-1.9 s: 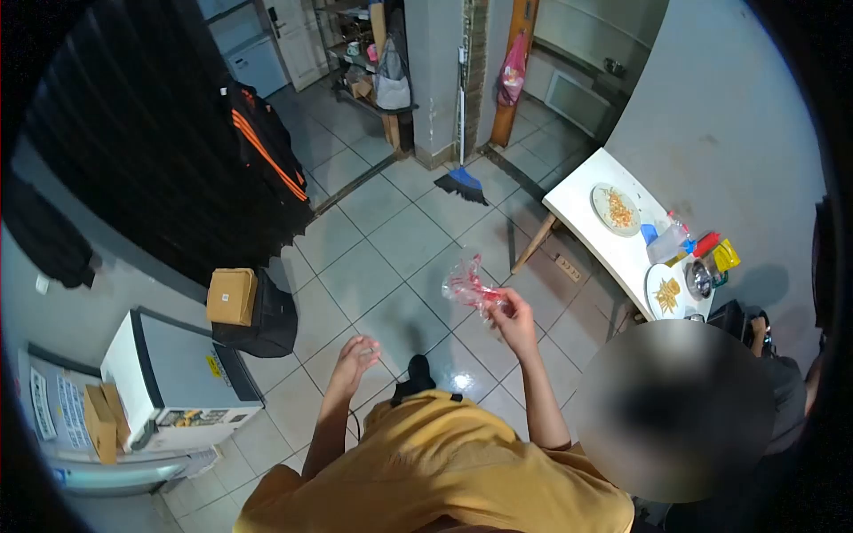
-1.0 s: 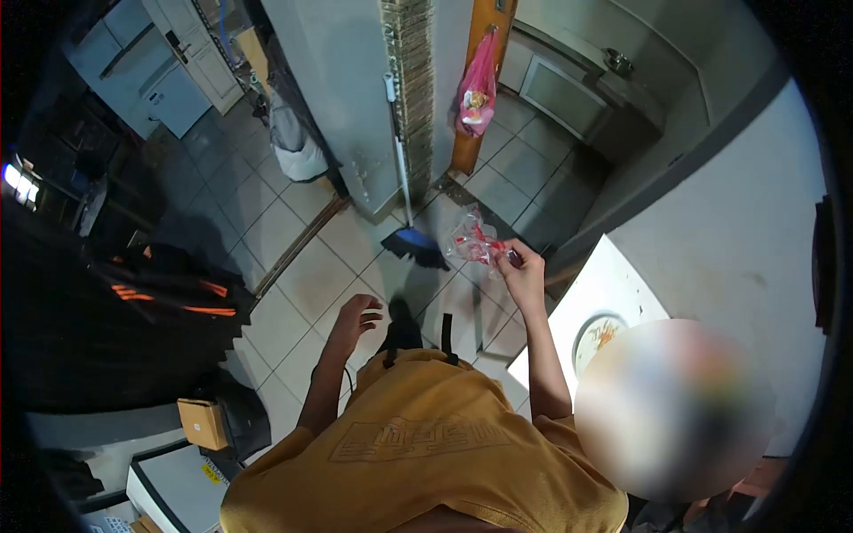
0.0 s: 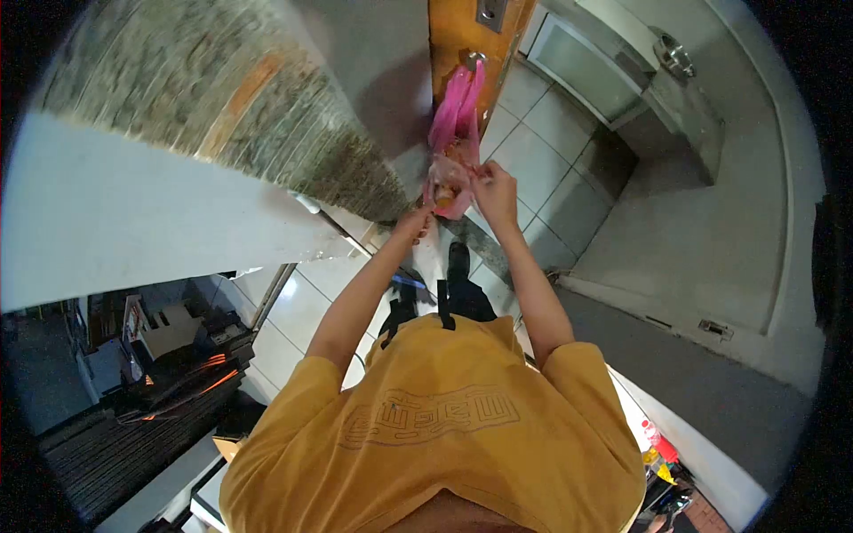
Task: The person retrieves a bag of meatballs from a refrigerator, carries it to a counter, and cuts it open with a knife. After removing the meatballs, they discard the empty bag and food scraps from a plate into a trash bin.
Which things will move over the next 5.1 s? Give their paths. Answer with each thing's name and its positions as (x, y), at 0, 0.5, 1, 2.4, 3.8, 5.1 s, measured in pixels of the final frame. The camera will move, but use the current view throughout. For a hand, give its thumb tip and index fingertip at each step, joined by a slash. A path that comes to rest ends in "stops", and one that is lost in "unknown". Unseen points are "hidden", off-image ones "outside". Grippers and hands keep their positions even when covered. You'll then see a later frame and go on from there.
clear plastic wrapper with red print: (453, 173) (461, 143) hidden hidden hidden hidden
white round plate: (559, 455) (559, 455) (559, 455) (559, 455) (556, 465) (520, 227)
vegetable scraps: (562, 454) (562, 454) (562, 454) (562, 454) (557, 466) (521, 216)
left hand: (430, 199)/(428, 219) (446, 198)/(448, 205) (448, 205)/(448, 215) (448, 348)/(447, 346) (418, 420)/(416, 418) (415, 253)/(412, 243)
right hand: (473, 170)/(481, 163) (467, 154)/(468, 135) (450, 175)/(451, 170) (520, 470)/(520, 467) (540, 487)/(540, 481) (566, 265)/(565, 252)

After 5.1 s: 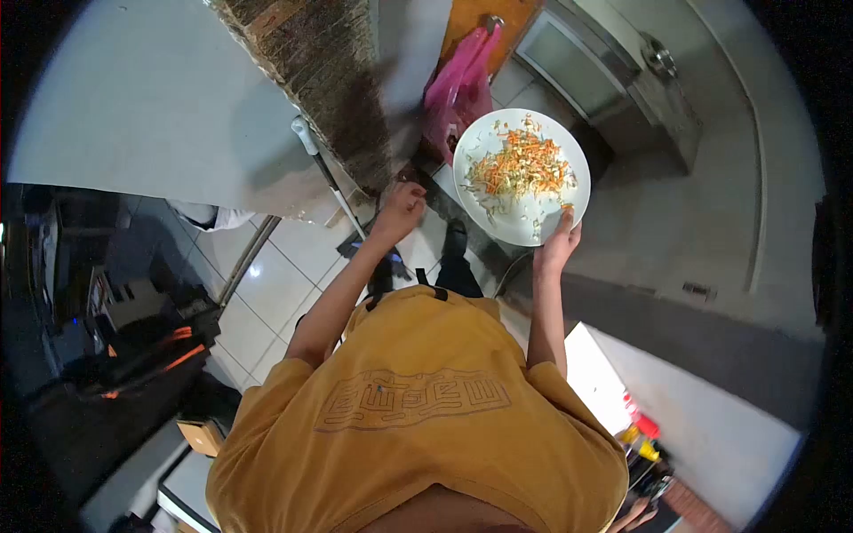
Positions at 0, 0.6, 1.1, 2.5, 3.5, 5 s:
white round plate: (521, 177) (524, 160) (527, 153) (530, 178) (530, 181) (538, 159)
pink plastic trash bag: (458, 93) (460, 106) (467, 98) (459, 113) (450, 121) (471, 115)
vegetable scraps: (522, 167) (523, 152) (527, 144) (528, 166) (527, 171) (538, 151)
left hand: (419, 195)/(416, 186) (461, 200)/(458, 180) (471, 207)/(468, 200) (465, 175)/(463, 158) (469, 113)/(490, 105) (464, 192)/(459, 191)
right hand: (571, 208)/(567, 199) (577, 172)/(573, 167) (579, 163)/(574, 158) (579, 195)/(574, 186) (579, 197)/(575, 194) (590, 173)/(588, 165)

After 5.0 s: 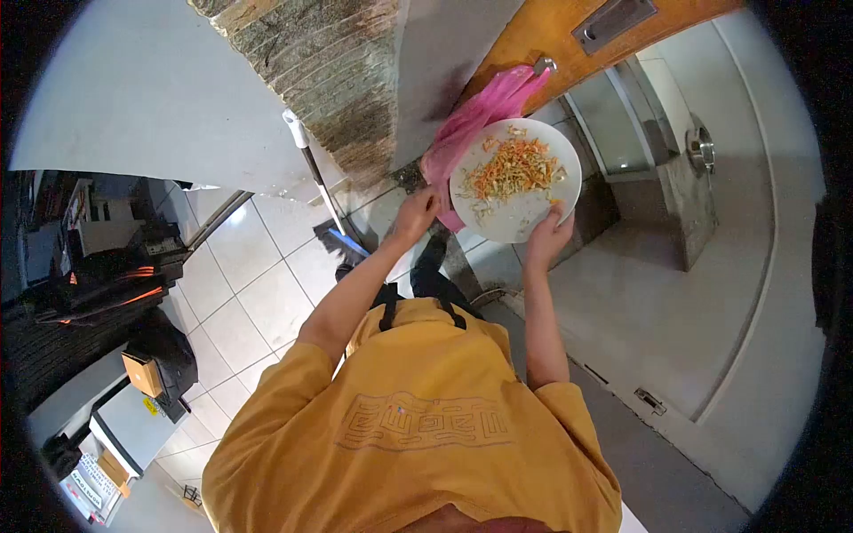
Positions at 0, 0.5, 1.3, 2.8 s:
white round plate: (514, 180) (504, 182) (500, 171) (491, 157)
pink plastic trash bag: (465, 128) (469, 138) (457, 141) (449, 138)
vegetable scraps: (513, 171) (493, 176) (440, 193) (440, 193)
left hand: (438, 197)/(434, 196) (444, 207)/(438, 207) (426, 202)/(424, 199) (420, 185)/(422, 182)
right hand: (560, 201)/(562, 194) (548, 184)/(547, 183) (539, 164)/(544, 155) (529, 134)/(537, 123)

